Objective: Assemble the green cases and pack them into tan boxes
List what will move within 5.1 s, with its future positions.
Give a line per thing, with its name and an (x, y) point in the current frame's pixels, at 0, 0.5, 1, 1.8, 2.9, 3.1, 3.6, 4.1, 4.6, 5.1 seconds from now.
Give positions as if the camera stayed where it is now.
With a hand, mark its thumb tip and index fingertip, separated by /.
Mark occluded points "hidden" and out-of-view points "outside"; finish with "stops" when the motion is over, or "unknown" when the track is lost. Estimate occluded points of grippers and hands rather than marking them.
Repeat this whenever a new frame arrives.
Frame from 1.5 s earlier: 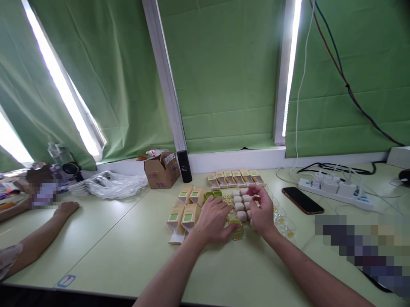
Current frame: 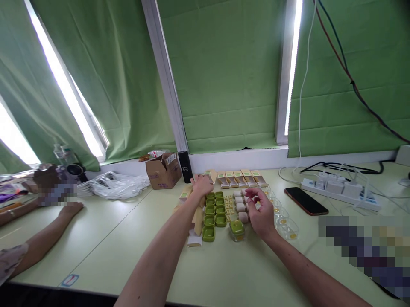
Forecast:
tan box with green label: (212, 177) (226, 177) (240, 188) (234, 203) (220, 174) (222, 178) (230, 190) (229, 194) (230, 193) (234, 192)
left hand: (210, 187)/(208, 184) (221, 204)/(222, 182) (225, 204)/(223, 186) (226, 202)/(229, 196) (218, 173)/(212, 166) (219, 182)/(216, 171) (231, 198)/(229, 184) (229, 198)/(228, 188) (230, 198)/(229, 188) (238, 211)/(231, 184)
right hand: (249, 198)/(246, 193) (236, 195)/(240, 185) (237, 198)/(242, 189) (247, 204)/(242, 198) (230, 179)/(225, 172) (233, 182)/(228, 176) (241, 195)/(236, 184) (239, 199)/(235, 187) (238, 198)/(236, 187) (240, 194)/(239, 185)

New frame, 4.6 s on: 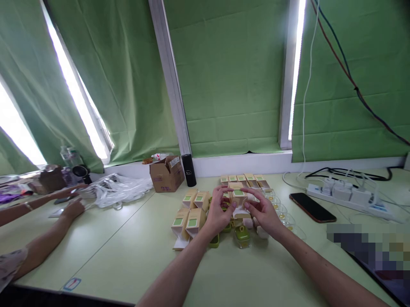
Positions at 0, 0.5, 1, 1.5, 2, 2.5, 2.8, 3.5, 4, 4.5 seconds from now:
tan box with green label: (238, 197) (242, 196) (238, 195) (236, 194) (236, 194) (236, 194) (236, 194) (236, 184) (230, 184) (226, 190)
left hand: (236, 202)/(234, 192) (244, 215)/(237, 188) unknown
right hand: (244, 202)/(241, 191) (247, 199)/(245, 189) (245, 201)/(241, 190) (246, 203)/(240, 192) (244, 205)/(240, 191) (243, 204)/(239, 192) (243, 203)/(239, 193) (242, 205)/(238, 188) (244, 210)/(244, 187) (247, 212)/(245, 214)

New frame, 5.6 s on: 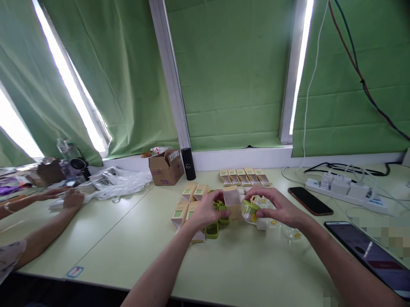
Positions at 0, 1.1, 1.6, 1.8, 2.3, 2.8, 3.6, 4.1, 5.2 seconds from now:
clear case with green lid: (251, 211) (253, 192) (247, 196) (243, 203) (243, 204) (241, 210) (239, 219) stops
tan box with green label: (233, 205) (243, 225) stops
left hand: (230, 214)/(228, 202) (239, 221)/(245, 221) (232, 212)/(237, 201) (230, 213)/(238, 204) (227, 216)/(237, 201) (226, 218)/(237, 200) (226, 218)/(236, 199) (226, 219)/(237, 200) (234, 214)/(236, 202)
right hand: (252, 213)/(246, 203) (258, 194)/(254, 183) (251, 199)/(248, 188) (246, 206)/(241, 195) (248, 205)/(243, 198) (245, 217)/(240, 207) (243, 213)/(244, 219) (244, 216)/(243, 223) (250, 207)/(244, 194)

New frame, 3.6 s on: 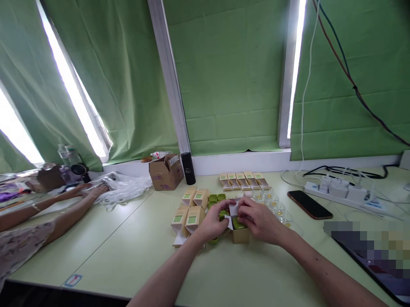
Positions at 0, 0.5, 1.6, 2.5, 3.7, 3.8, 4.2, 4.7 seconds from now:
left hand: (226, 223)/(236, 204) (226, 223)/(236, 204) (234, 219)/(235, 207) (234, 220)/(234, 210) (227, 222)/(233, 219) (228, 223)/(233, 220) (231, 227)/(234, 225) (231, 230)/(233, 231)
right hand: (243, 217)/(244, 223) (244, 220)/(243, 228) (250, 212)/(244, 198) (246, 218)/(240, 199) (249, 220)/(246, 218) (249, 222)/(247, 220) (249, 224)/(248, 225) (251, 228)/(248, 229)

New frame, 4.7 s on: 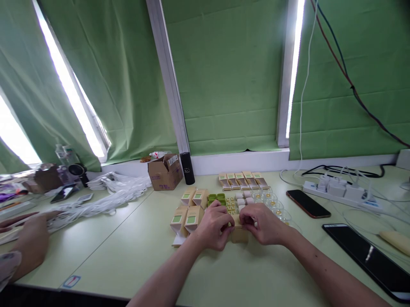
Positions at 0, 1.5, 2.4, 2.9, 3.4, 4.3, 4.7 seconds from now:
tan box with green label: (239, 229) (239, 231) (241, 230) (229, 195) (212, 181) (212, 180) (213, 178)
left hand: (230, 230)/(232, 231) (224, 221)/(232, 221) (242, 238)/(244, 213) (229, 206)/(235, 188) (211, 186)/(215, 177) (218, 192)/(217, 186) (219, 186)/(217, 181)
right hand: (249, 228)/(247, 229) (252, 232)/(237, 213) (260, 198)/(253, 192) (258, 198)/(252, 192) (254, 201)/(248, 194) (251, 203)/(244, 197) (250, 203)/(244, 197)

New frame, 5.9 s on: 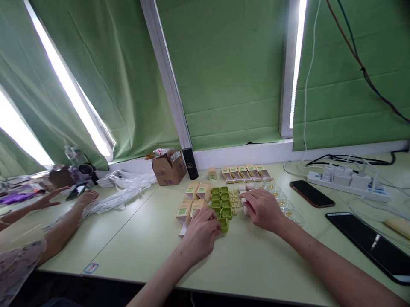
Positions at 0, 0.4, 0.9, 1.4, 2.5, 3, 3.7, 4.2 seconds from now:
green square case lid: (227, 207) (236, 194) (239, 194) (238, 193) (240, 196) (237, 198) (224, 187) (227, 189)
left hand: (218, 230)/(221, 234) (236, 196)/(233, 197) (236, 195)/(235, 197) (233, 201)/(233, 188) (235, 196)/(241, 204) (238, 203)/(239, 189) (225, 193)/(223, 182) (226, 195)/(225, 184)
right hand: (247, 202)/(241, 198) (241, 205)/(240, 190) (242, 199)/(242, 189) (246, 196)/(238, 191) (241, 202)/(240, 190) (236, 204)/(237, 195) (246, 219)/(236, 221) (244, 215)/(236, 218)

